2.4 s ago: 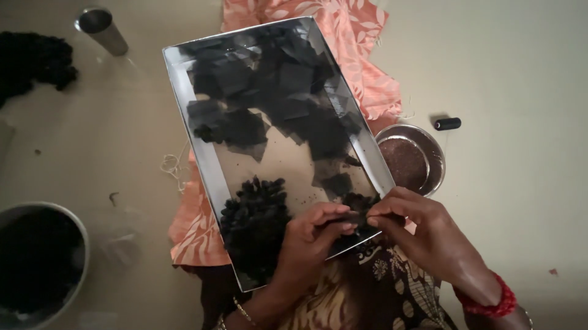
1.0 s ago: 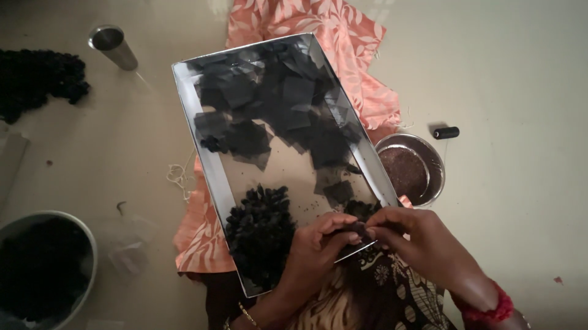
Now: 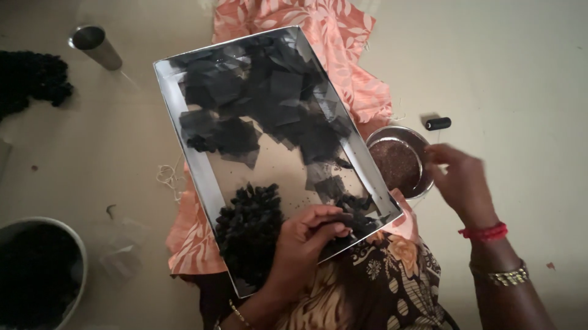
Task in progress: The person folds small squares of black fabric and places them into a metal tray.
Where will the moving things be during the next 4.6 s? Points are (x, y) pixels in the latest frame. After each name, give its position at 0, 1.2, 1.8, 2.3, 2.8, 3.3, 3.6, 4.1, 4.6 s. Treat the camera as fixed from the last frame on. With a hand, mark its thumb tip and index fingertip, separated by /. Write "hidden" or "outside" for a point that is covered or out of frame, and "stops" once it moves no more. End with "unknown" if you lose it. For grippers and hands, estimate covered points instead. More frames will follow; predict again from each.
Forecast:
left hand: (338, 226)/(342, 213) (340, 228)/(343, 221) (340, 223)/(338, 211) (337, 221)/(331, 207) (332, 219)/(342, 215) (337, 226)/(339, 219) (339, 228)/(343, 216) (336, 226)/(339, 220) (344, 231)/(345, 224)
right hand: (427, 167)/(429, 151) (356, 231)/(352, 209) (353, 225)/(346, 204) (345, 235)/(339, 214) (355, 221)/(348, 217) (348, 228)/(338, 222) (354, 223)/(350, 217) (348, 231)/(341, 216) (352, 228)/(347, 223)

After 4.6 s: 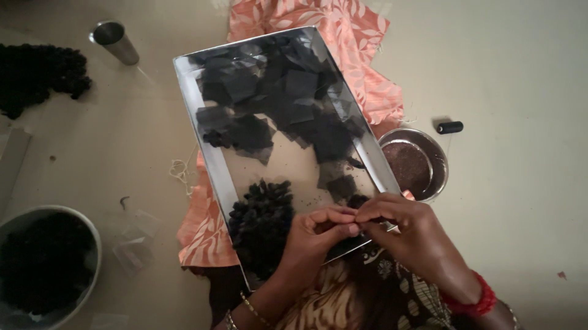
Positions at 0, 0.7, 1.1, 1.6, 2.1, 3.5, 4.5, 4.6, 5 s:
left hand: (353, 229)/(355, 222) (348, 223)/(348, 217) (351, 231)/(350, 223) (362, 237)/(362, 236) (351, 224)/(364, 228) (357, 231)/(358, 228) (356, 232)/(357, 231) (355, 231)/(356, 229) (345, 219)/(353, 221)

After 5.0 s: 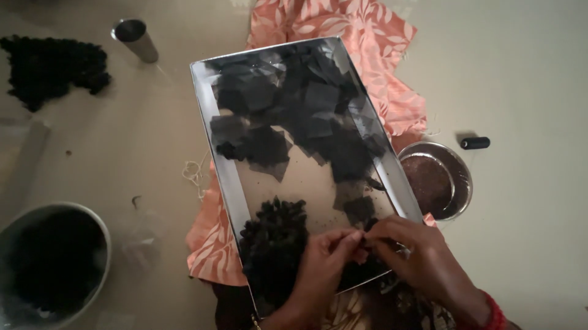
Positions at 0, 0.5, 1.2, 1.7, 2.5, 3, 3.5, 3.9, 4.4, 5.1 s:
sheer black fabric square: (358, 209) (358, 209) (358, 209) (360, 206) (364, 211) (353, 194) (341, 177) (252, 197) (240, 200) (240, 200)
black fabric square: (321, 97) (321, 97) (321, 97) (321, 97) (321, 97) (321, 97) (321, 97) (321, 97) (311, 105) (362, 204)
left hand: (358, 235)/(366, 238) (360, 247)/(366, 241) (367, 243)/(371, 233) (359, 251)/(364, 244) (339, 209)/(354, 210) (370, 234)/(373, 231) (353, 227)/(359, 222) (359, 239)/(365, 236) (363, 241)/(369, 241) (350, 217)/(340, 198)
right hand: (376, 245)/(373, 234) (375, 241)/(367, 239) (383, 237)/(379, 232) (374, 202)/(365, 190) (394, 228)/(382, 216) (389, 208)/(375, 190) (357, 172)/(345, 158) (298, 175)/(284, 157) (313, 118)/(308, 93) (383, 201)/(373, 197)

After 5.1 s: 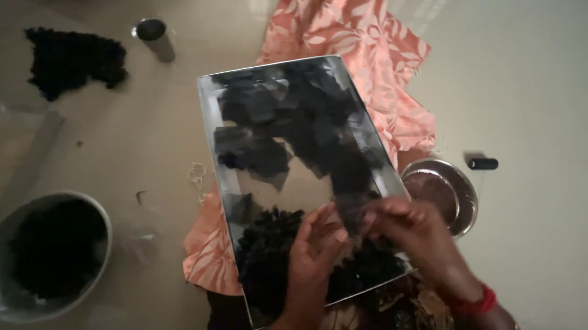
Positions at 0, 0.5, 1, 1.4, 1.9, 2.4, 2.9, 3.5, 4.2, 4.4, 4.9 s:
black fabric square: (353, 218) (359, 237) (354, 243) (348, 243) (352, 241) (348, 246) (348, 244) (349, 243) (357, 246) stops
left hand: (341, 230)/(333, 209) (363, 250)/(362, 240) (351, 239)/(347, 217) (347, 240)/(343, 215) (347, 245)/(356, 225) (344, 244)/(356, 230) (340, 244)/(353, 229) (341, 244)/(355, 232) (349, 247)/(360, 232) stops
right hand: (376, 215)/(366, 210) (373, 241)/(367, 242) (370, 244)/(366, 248) (439, 188)/(435, 178) (405, 215)/(400, 212) (420, 213)/(416, 207) (432, 210)/(429, 205) (445, 206)/(437, 197) (374, 252)/(361, 240) (375, 251)/(364, 241) (376, 252)/(366, 239)

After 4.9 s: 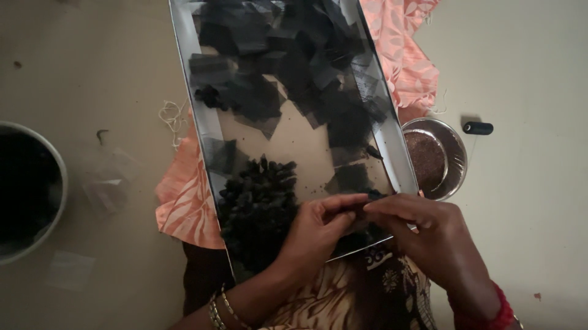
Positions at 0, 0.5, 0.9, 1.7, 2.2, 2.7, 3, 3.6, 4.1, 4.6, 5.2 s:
black fabric square: (358, 213) (358, 211) (359, 212) (361, 206) (362, 201) (367, 204) (367, 205) (364, 205) (368, 210) (360, 209) (370, 219)
left hand: (353, 214)/(368, 198) (353, 214)/(366, 198) (351, 212)/(364, 197) (352, 214)/(364, 203) (357, 208)/(354, 181) (360, 213)/(365, 206) (362, 216)/(362, 211) (364, 212)/(359, 189) (359, 213)/(364, 207) (356, 210)/(356, 208) (360, 226)/(365, 217)
right hand: (382, 219)/(372, 205) (464, 172)/(460, 155) (377, 235)/(369, 211) (375, 218)/(368, 207) (386, 215)/(377, 207) (384, 216)/(375, 209) (377, 219)/(375, 206) (379, 215)/(372, 204) (380, 213)/(375, 208) (370, 226)/(363, 208) (382, 224)/(375, 217)

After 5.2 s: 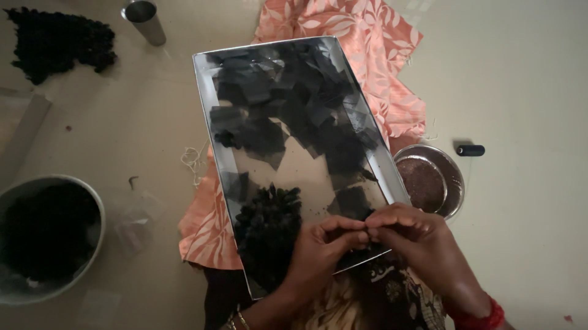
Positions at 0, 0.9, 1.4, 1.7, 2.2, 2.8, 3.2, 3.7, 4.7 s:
black fabric square: (367, 229) (371, 240) (368, 236) (367, 236) (373, 243) (369, 239) (371, 241) (368, 238) (370, 243)
left hand: (359, 235)/(362, 228) (366, 246)/(366, 242) (357, 235)/(361, 231) (358, 237)/(362, 234) (366, 249)/(370, 240) (361, 239)/(365, 236) (365, 246)/(366, 239) (364, 244)/(365, 241) (371, 247)/(367, 243)
right hand: (378, 232)/(371, 227) (382, 241)/(374, 239) (366, 251)/(362, 229) (375, 248)/(371, 234) (385, 242)/(376, 240) (374, 253)/(368, 236) (377, 251)/(370, 237) (380, 243)/(373, 239) (380, 247)/(371, 244)

